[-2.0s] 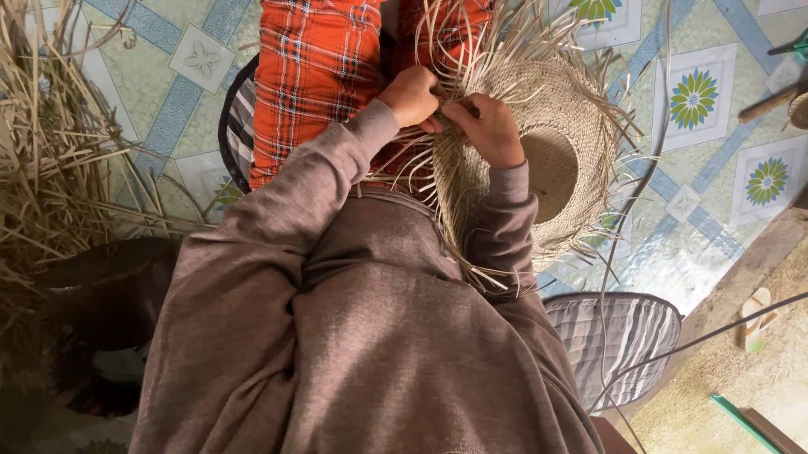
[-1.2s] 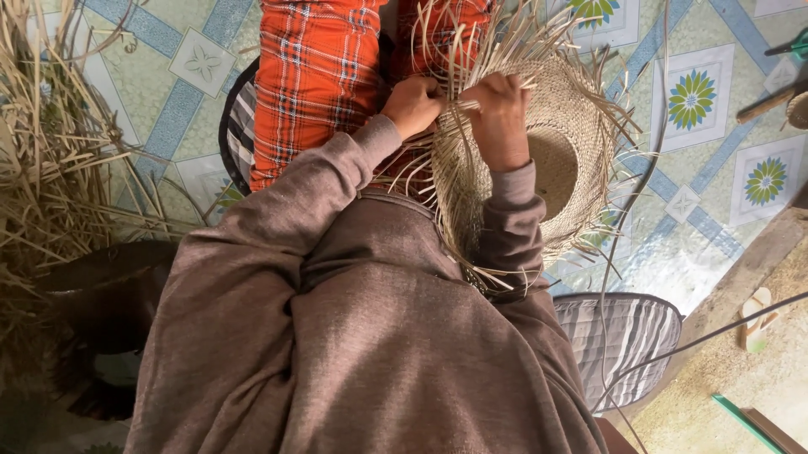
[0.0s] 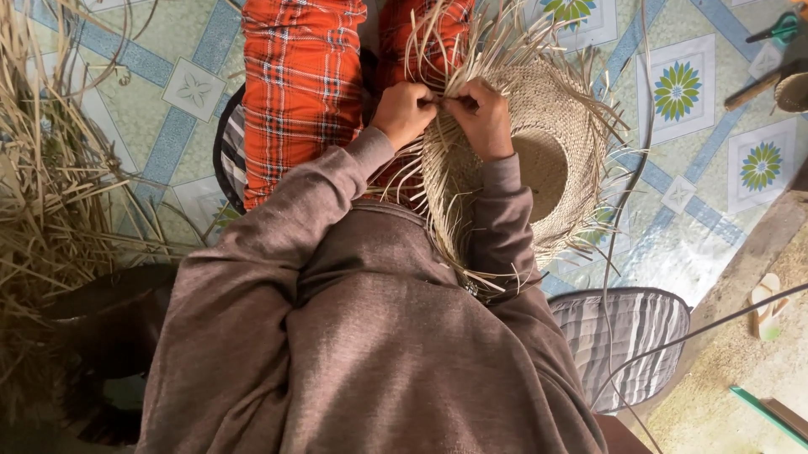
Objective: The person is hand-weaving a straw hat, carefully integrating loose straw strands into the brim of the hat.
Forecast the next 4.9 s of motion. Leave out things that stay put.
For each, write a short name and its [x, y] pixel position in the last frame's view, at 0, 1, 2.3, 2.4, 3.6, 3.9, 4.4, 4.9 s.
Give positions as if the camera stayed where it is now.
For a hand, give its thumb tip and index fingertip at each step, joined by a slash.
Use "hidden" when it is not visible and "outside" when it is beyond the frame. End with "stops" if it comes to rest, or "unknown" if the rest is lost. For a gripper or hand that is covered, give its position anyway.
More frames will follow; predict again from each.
left hand: [432, 109]/[434, 105] [440, 104]/[437, 111] [446, 118]/[447, 109] [448, 119]/[448, 108] [452, 111]/[449, 107] [445, 107]/[444, 108] [466, 116]/[451, 112] [462, 116]/[449, 111]
right hand: [448, 104]/[456, 101] [450, 128]/[452, 122] [449, 117]/[460, 116] [453, 120]/[462, 112] [453, 115]/[459, 108] [451, 122]/[453, 118] [453, 138]/[451, 131] [442, 144]/[444, 131]

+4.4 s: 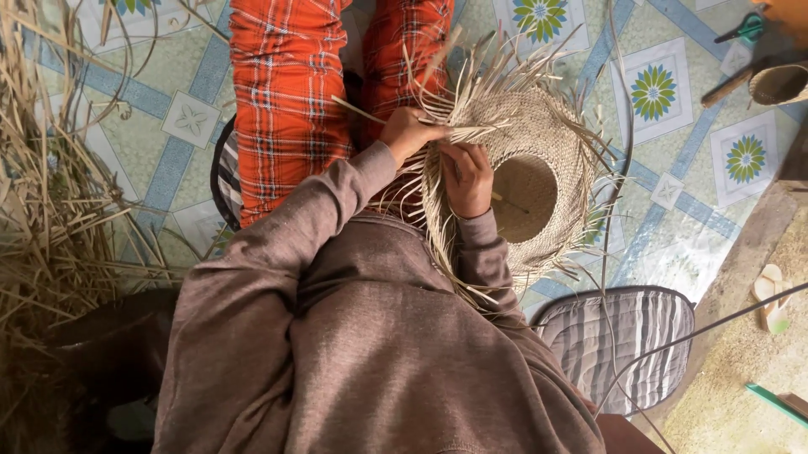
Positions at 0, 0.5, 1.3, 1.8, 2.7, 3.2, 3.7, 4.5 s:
woven straw hat: [511, 180] [514, 179] [473, 106] [466, 113] [458, 110] [455, 115] [454, 111] [467, 96]
left hand: [454, 131]/[440, 128] [450, 131]/[437, 127] [339, 141]/[339, 142] [326, 139]/[324, 147] [317, 103]/[320, 127] [314, 128]/[320, 125] [316, 123]/[322, 118] [325, 128]/[321, 116]
right hand: [442, 151]/[439, 145] [432, 157]/[433, 145] [353, 179]/[350, 169] [339, 154]/[333, 149] [315, 152]/[305, 160] [322, 151]/[334, 144] [331, 125]/[328, 128] [323, 114]/[322, 108]

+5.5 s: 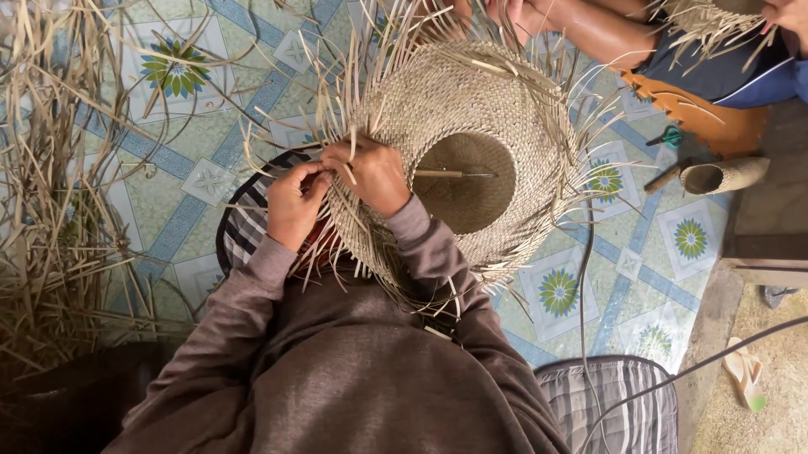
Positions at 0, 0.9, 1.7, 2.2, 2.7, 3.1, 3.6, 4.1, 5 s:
woven straw hat: [460, 164] [446, 174] [440, 169] stops
left hand: [326, 176]/[324, 168] [330, 177]/[326, 169] [329, 167]/[331, 164] [326, 157]/[323, 162] [316, 174]/[315, 170] [303, 204]/[317, 182] [200, 177]/[223, 169] [320, 158]/[314, 163] [315, 160]/[319, 162]
right hand: [328, 157]/[330, 158] [333, 160]/[337, 158] [337, 171]/[331, 158] [333, 167]/[334, 155] [333, 170]/[319, 164] [319, 188]/[332, 186] [324, 179]/[337, 180] [331, 174]/[339, 174] [338, 168]/[336, 171]

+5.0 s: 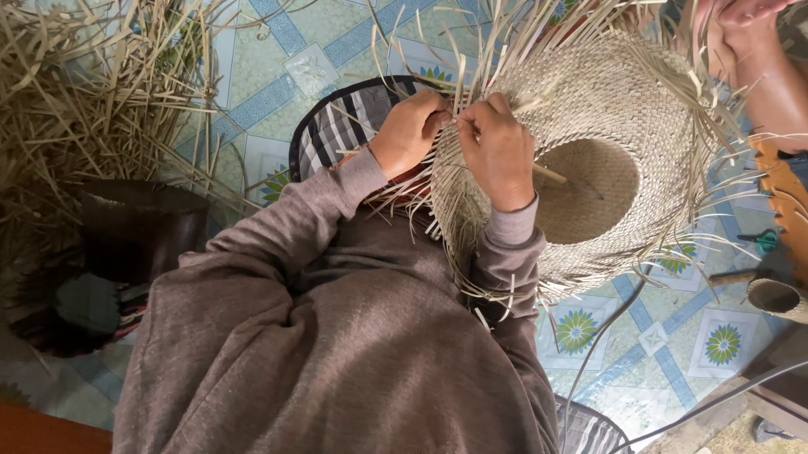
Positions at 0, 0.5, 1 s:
right hand: [466, 125]/[463, 127] [509, 81]/[500, 85] [465, 126]/[459, 96]

